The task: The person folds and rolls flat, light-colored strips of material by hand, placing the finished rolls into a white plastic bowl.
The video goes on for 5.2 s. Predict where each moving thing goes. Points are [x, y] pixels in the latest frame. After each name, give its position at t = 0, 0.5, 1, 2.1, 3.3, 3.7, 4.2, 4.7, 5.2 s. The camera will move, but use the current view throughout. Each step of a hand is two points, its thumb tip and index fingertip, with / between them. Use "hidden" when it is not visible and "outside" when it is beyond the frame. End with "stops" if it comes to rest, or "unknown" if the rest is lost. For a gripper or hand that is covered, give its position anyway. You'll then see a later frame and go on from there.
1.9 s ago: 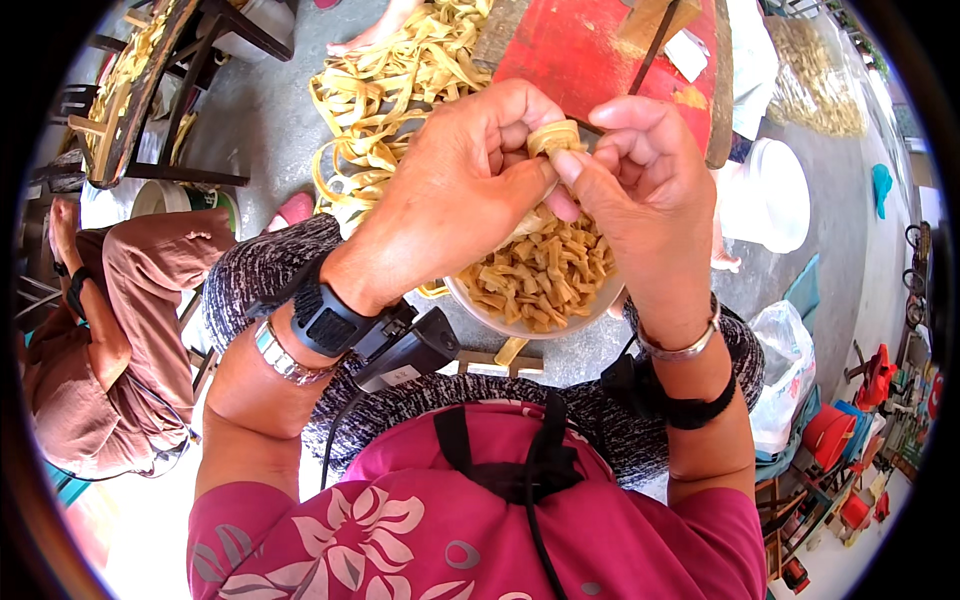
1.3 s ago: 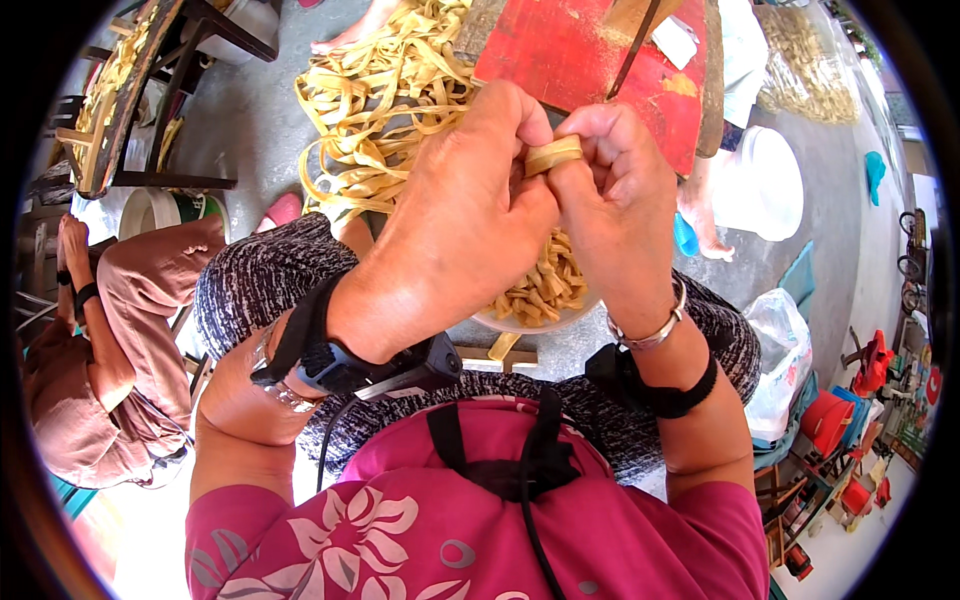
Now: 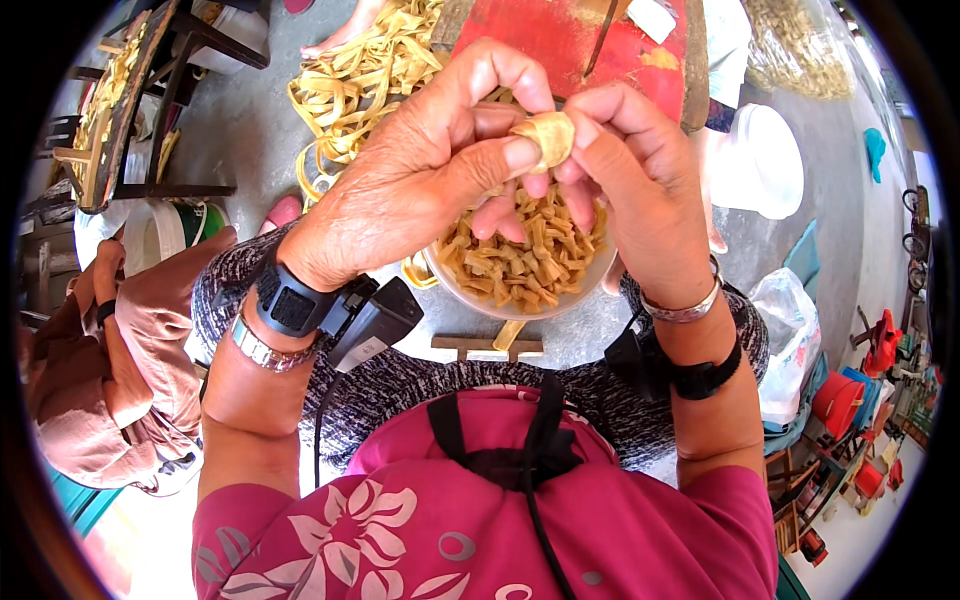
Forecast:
short pale yellow tofu skin strip: [546, 139] [575, 147] [566, 161] [611, 137] [612, 120] [634, 10] [551, 44] hidden hidden
left hand: [544, 143]/[550, 107] [550, 151]/[567, 126] [537, 135]/[572, 134] [554, 158]/[567, 106] [567, 118]/[571, 110] outside [537, 38]/[544, 31] [466, 42]/[464, 51] [433, 94]/[423, 112]
right hand: [578, 123]/[562, 133] [633, 107]/[605, 117] [616, 107]/[599, 147] [565, 139]/[554, 156] [641, 94]/[649, 112] [693, 14]/[664, 16] [635, 81]/[649, 94] [570, 328]/[562, 317] [535, 328]/[516, 309]

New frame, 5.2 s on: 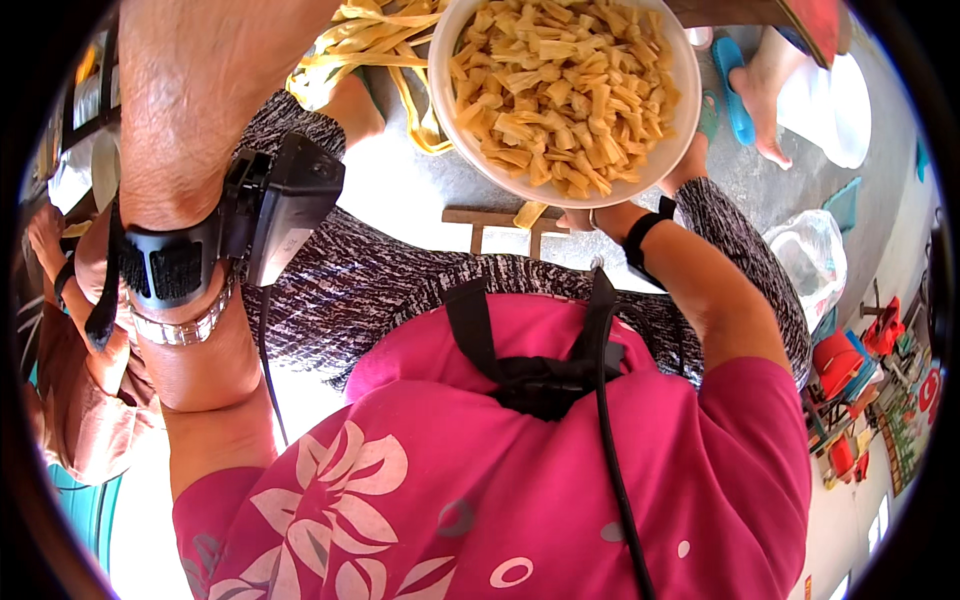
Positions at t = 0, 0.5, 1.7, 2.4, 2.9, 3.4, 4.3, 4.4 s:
long pale yellow tofu skin strip: hidden [489, 226] [543, 167] [412, 186] [488, 288] [515, 301] [549, 328] [562, 360]
left hand: outside outside [476, 283]/[465, 274] [514, 288]/[517, 278] [479, 234]/[496, 251] [509, 173]/[577, 203] [534, 259]/[527, 302] [561, 333]/[526, 360]
right hand: [565, 208]/[546, 183] [512, 224]/[521, 216] [575, 163]/[564, 173] [483, 327]/[477, 234] [522, 311]/[531, 278] [568, 456]/[533, 407] [615, 283]/[582, 249] [623, 296]/[571, 250]

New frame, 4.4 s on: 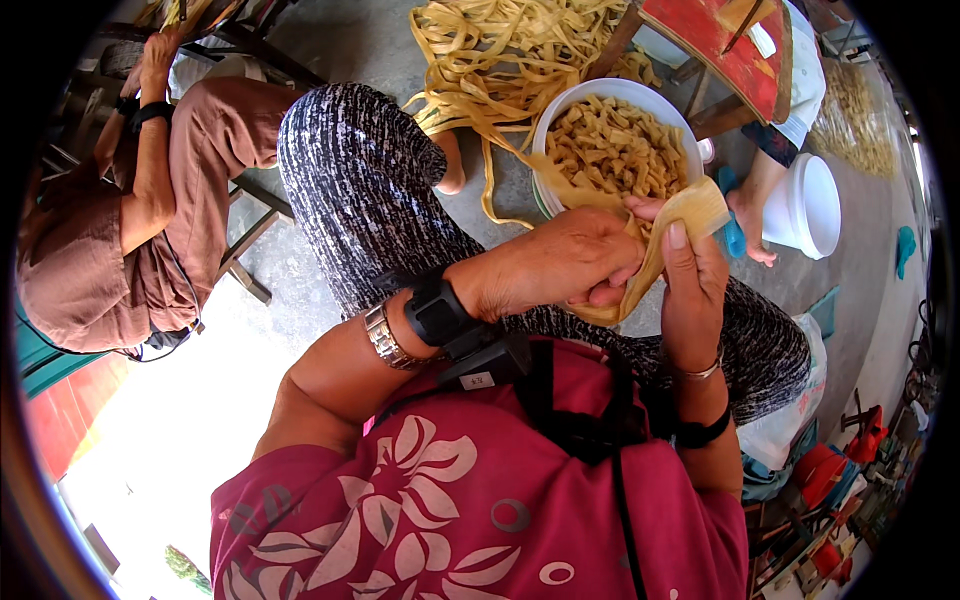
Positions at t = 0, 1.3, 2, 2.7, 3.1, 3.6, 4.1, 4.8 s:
long pale yellow tofu skin strip: [638, 285] [852, 234] [810, 191] [731, 106] [715, 97] [719, 105] [724, 115] [740, 91]
left hand: [643, 248]/[613, 283] [874, 192]/[869, 170] [828, 161]/[836, 104] [737, 3]/[762, 75] [719, 8]/[764, 94] [703, 6]/[738, 90] [746, 84]/[726, 103] [724, 38]/[721, 48]
right hand: [678, 221]/[643, 208] [887, 190]/[834, 144] [847, 142]/[795, 153] [803, 59]/[740, 50] [824, 109]/[754, 109] [744, 127]/[714, 141] [718, 123]/[705, 125] [760, 122]/[753, 158]

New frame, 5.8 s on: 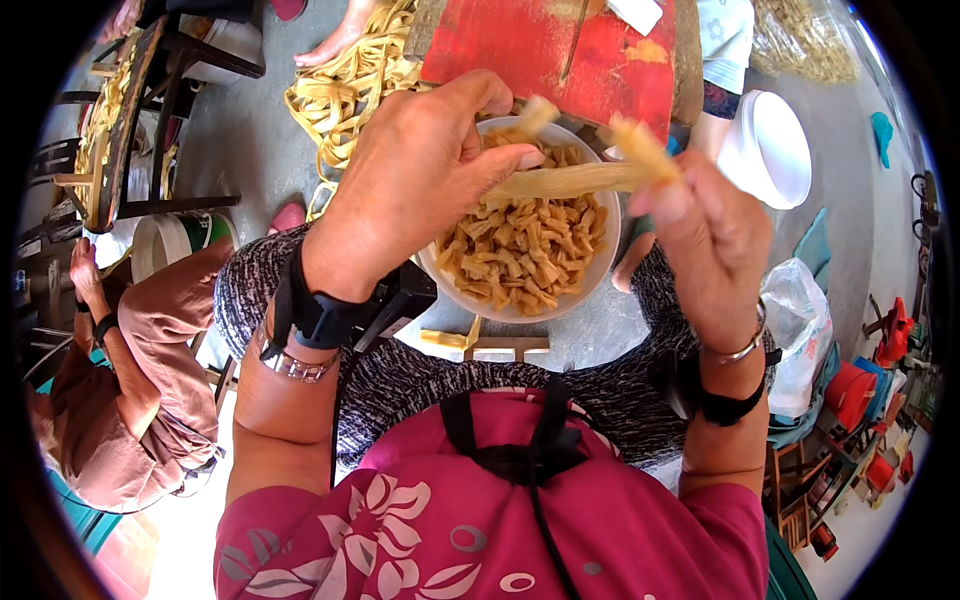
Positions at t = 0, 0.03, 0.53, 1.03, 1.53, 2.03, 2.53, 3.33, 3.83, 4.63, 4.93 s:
long pale yellow tofu skin strip: [585, 178] [576, 182] [503, 251] [560, 189] [559, 256] [543, 212] [544, 229] [529, 225] [526, 198] [611, 147] [635, 154]
small tofu skin knot: [533, 120] [524, 141] hidden hidden hidden hidden hidden hidden hidden hidden hidden
left hand: [503, 143]/[489, 134] [509, 152]/[497, 145] [487, 156]/[544, 194] [547, 262]/[504, 306] [530, 236]/[516, 217] [561, 232]/[573, 161] [499, 119]/[596, 172] [522, 147]/[517, 162] [537, 116]/[533, 118] outside [580, 143]/[562, 156]
right hand: [645, 192]/[651, 204] [637, 206]/[640, 212] [525, 388]/[517, 370] [595, 167]/[562, 204] [570, 211]/[548, 199] [593, 197]/[555, 196] [610, 184]/[583, 171] [559, 227]/[557, 226] [540, 175]/[516, 220] [644, 45]/[652, 84] [720, 76]/[684, 114]

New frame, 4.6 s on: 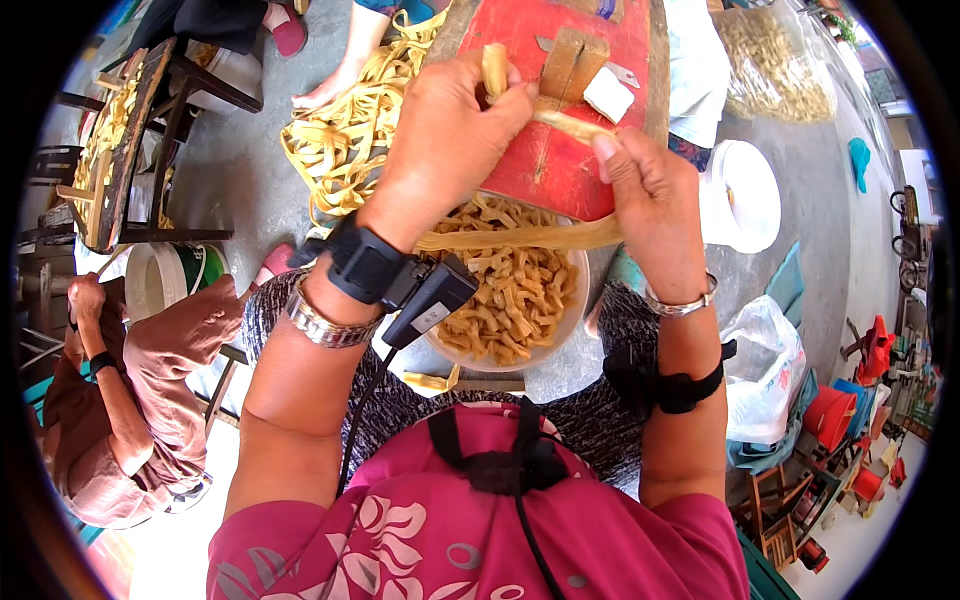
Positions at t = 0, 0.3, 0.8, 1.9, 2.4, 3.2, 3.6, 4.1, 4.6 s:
long pale yellow tofu skin strip: [578, 235] [596, 247] [511, 284] [508, 321] [529, 280] [477, 273] [466, 293] [477, 284] [495, 272]
left hand: [522, 83]/[512, 92] [550, 237]/[535, 245] [475, 199]/[529, 221] [502, 298]/[483, 279] [506, 290]/[508, 244] [391, 194]/[470, 239] [415, 212]/[471, 262] [406, 200]/[458, 249] [445, 202]/[481, 243]
right hand: [614, 142]/[619, 173] [675, 179]/[641, 210] [660, 310]/[627, 336] [516, 267]/[496, 276] [539, 279]/[519, 238] [542, 273]/[552, 287] [509, 293]/[491, 294] [504, 300]/[520, 322] [525, 297]/[539, 317]

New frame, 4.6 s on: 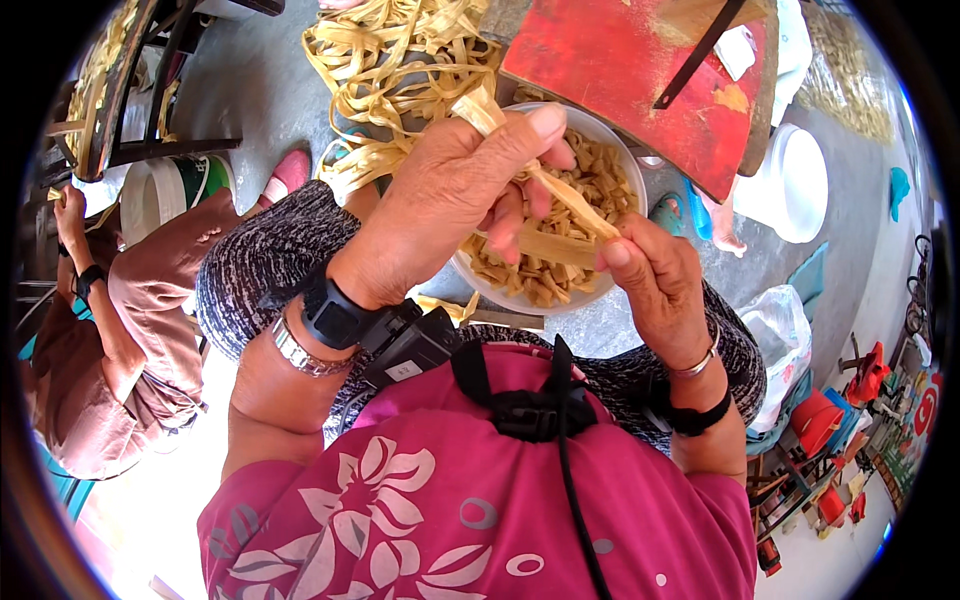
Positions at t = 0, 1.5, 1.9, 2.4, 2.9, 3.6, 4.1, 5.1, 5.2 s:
long pale yellow tofu skin strip: [578, 207] [665, 208] [694, 228] [614, 264] [538, 180] [577, 239] [570, 250] [493, 192] [518, 202]
left hand: [537, 108]/[562, 167] [618, 115]/[596, 123] [608, 189]/[611, 213] [576, 188]/[568, 251] [532, 235]/[525, 217] [562, 264]/[585, 213] [555, 191]/[598, 183] [478, 117]/[547, 184] [515, 140]/[554, 185]
right hand: [607, 244]/[612, 268] [771, 173]/[732, 193] [861, 277]/[814, 274] [707, 187]/[659, 192] [560, 163]/[543, 198] [621, 222]/[585, 208] [624, 188]/[595, 143] [537, 218]/[505, 209] [544, 215]/[517, 223]

